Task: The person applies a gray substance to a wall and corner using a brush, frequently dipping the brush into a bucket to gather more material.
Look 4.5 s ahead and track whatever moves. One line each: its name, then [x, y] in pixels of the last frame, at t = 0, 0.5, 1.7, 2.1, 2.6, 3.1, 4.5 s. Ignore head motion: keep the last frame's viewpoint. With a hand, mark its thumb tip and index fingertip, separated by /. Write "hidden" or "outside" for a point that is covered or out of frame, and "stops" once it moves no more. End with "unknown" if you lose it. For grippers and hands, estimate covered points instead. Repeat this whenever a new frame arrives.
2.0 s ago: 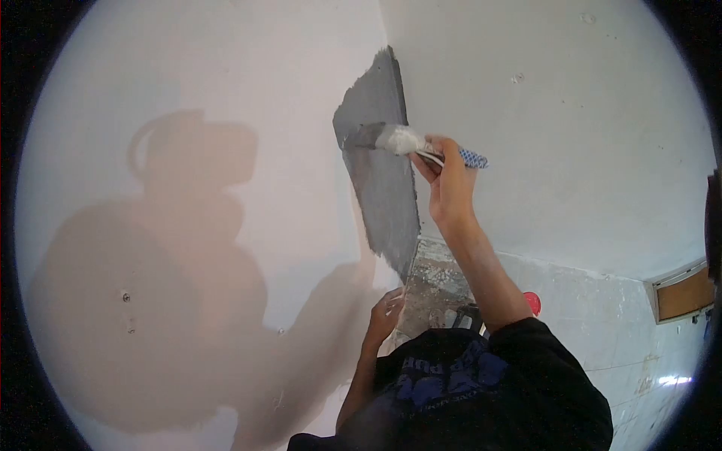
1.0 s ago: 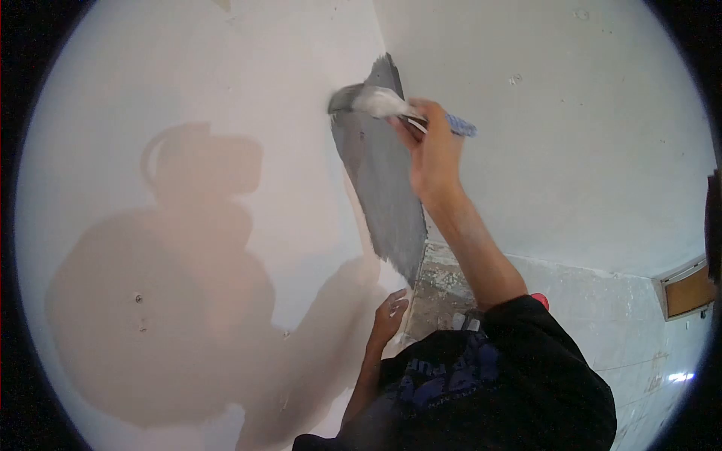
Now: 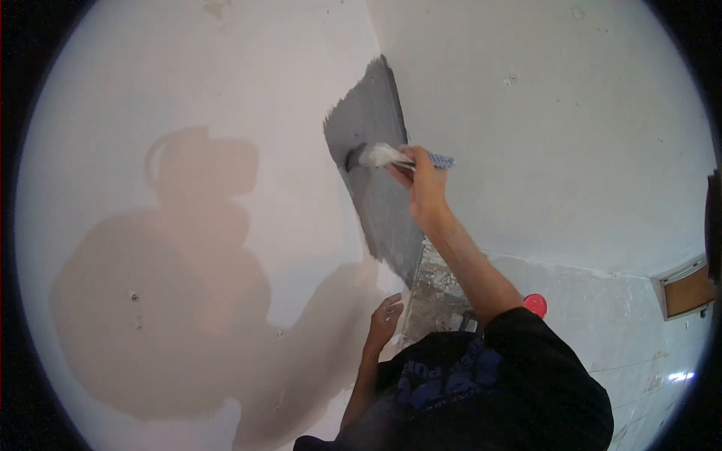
paintbrush with blue patterned handle: [395, 157] [404, 174] [416, 155] [392, 99] [396, 111] [399, 114] [388, 104]
left hand: [401, 306]/[399, 296] [399, 310]/[397, 300] [392, 306]/[389, 297] [391, 297]/[389, 287] [393, 292]/[390, 283] [396, 293]/[394, 284] [393, 300]/[390, 290]
right hand: [411, 149]/[402, 150] [422, 165]/[413, 166] [431, 148]/[422, 150] [412, 93]/[403, 96] [407, 102]/[400, 107] [409, 106]/[402, 109] [411, 97]/[396, 100]

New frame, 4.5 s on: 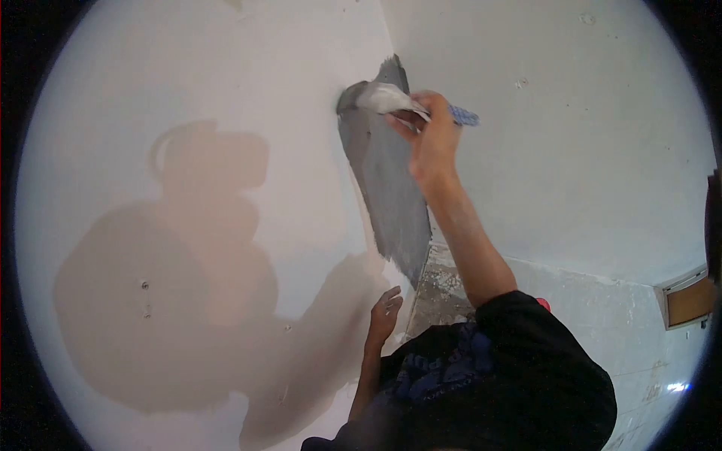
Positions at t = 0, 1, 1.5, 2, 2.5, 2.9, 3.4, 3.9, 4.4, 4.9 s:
paintbrush with blue patterned handle: [404, 103] [447, 147] [430, 55] [413, 44] [408, 40] [436, 90] [435, 73] [405, 46] [403, 45] [401, 41]
left hand: [399, 299]/[397, 288] [398, 310]/[397, 300] [408, 293]/[405, 284] [412, 279]/[409, 271] [415, 277]/[412, 267] [415, 280]/[412, 270] [423, 280]/[421, 270] [417, 277]/[412, 267] [416, 273]/[411, 261] [365, 297]/[350, 255]
right hand: [426, 96]/[412, 98] [465, 146]/[455, 142] [434, 50]/[433, 52] [413, 40]/[412, 41] [409, 36]/[408, 37] [433, 86]/[436, 85] [435, 71]/[434, 69] [405, 45]/[407, 44] [405, 44]/[406, 43] [401, 40]/[402, 39]

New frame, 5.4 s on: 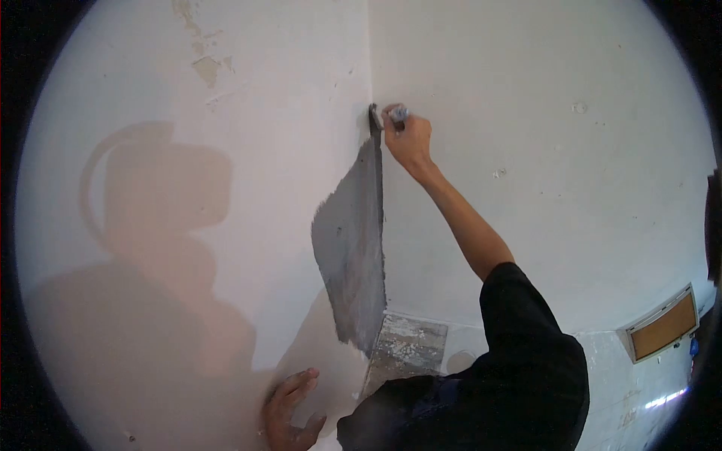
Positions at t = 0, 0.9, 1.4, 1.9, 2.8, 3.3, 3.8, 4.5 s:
paintbrush with blue patterned handle: [386, 116] [391, 61] [386, 69] [383, 85] [395, 149] [392, 74] [383, 88] [385, 73]
right hand: [387, 116]/[389, 115] [392, 59]/[393, 60] [383, 66]/[388, 66] [381, 84]/[385, 84] [393, 149]/[395, 147] [393, 75]/[394, 75] [382, 87]/[387, 87] [382, 69]/[386, 69]

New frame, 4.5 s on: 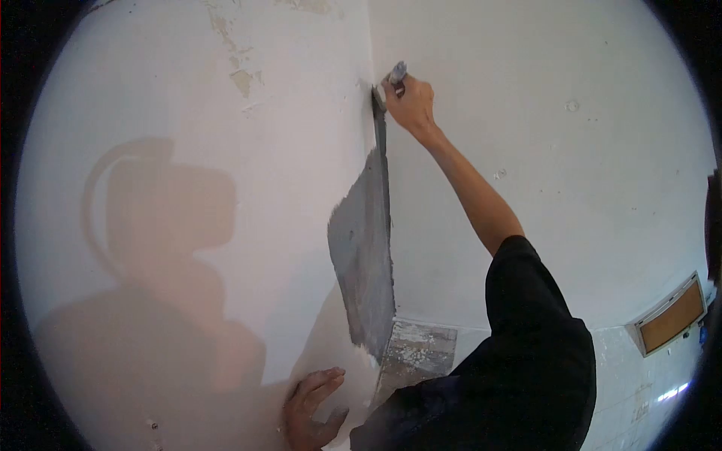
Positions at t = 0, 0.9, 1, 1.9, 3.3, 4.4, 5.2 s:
paintbrush with blue patterned handle: [388, 86] [459, 247] [481, 291] [490, 416] [499, 413] [495, 426] [533, 367]
left hand: [341, 412]/[338, 381] [361, 387]/[363, 371] [387, 362]/[393, 357] [466, 408]/[467, 396] [463, 408]/[467, 395] [415, 395]/[414, 390] [410, 365]/[410, 356]
right hand: [385, 82]/[389, 82] [479, 249]/[472, 245] [497, 298]/[494, 294] [498, 418]/[495, 420] [502, 416]/[502, 416] [493, 431]/[497, 431] [531, 375]/[537, 368]

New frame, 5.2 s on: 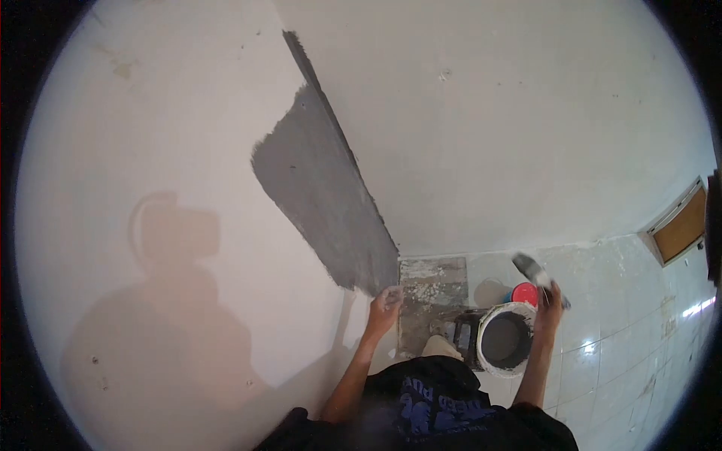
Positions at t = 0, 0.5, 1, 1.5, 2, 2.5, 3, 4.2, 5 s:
paintbrush with blue patterned handle: [543, 280] [365, 83] [336, 57] [331, 30] [315, 35] [331, 59] [317, 5] [335, 70] [333, 42]
left hand: [402, 297]/[401, 288] [310, 288]/[303, 269] [218, 330]/[205, 310] [215, 300]/[203, 290] [214, 301]/[206, 287] [221, 302]/[211, 288] [224, 309]/[214, 289] [228, 310]/[215, 288] [233, 313]/[218, 295]
right hand: [542, 289]/[548, 281] [379, 76]/[375, 80] [342, 44]/[345, 51] [339, 20]/[339, 28] [324, 23]/[330, 29] [336, 46]/[339, 52] outside/[325, 5] [341, 55]/[339, 60] [340, 33]/[338, 37]

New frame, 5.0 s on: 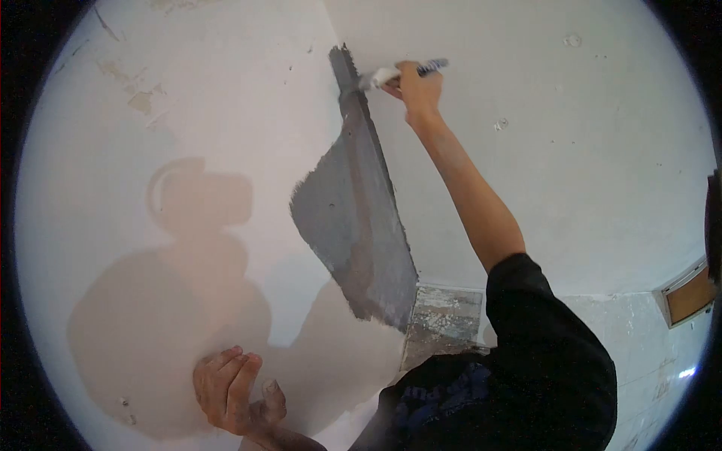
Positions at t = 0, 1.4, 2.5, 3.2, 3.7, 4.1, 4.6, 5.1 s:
paintbrush with blue patterned handle: [391, 74] [392, 74] [387, 84] [384, 60] [393, 86] [377, 29] [351, 29] [380, 95]
right hand: [400, 65]/[398, 69] [401, 64]/[399, 67] [400, 73]/[395, 74] [399, 57]/[394, 61] [403, 77]/[402, 82] [389, 21]/[382, 26] [362, 18]/[362, 28] [387, 83]/[390, 87]

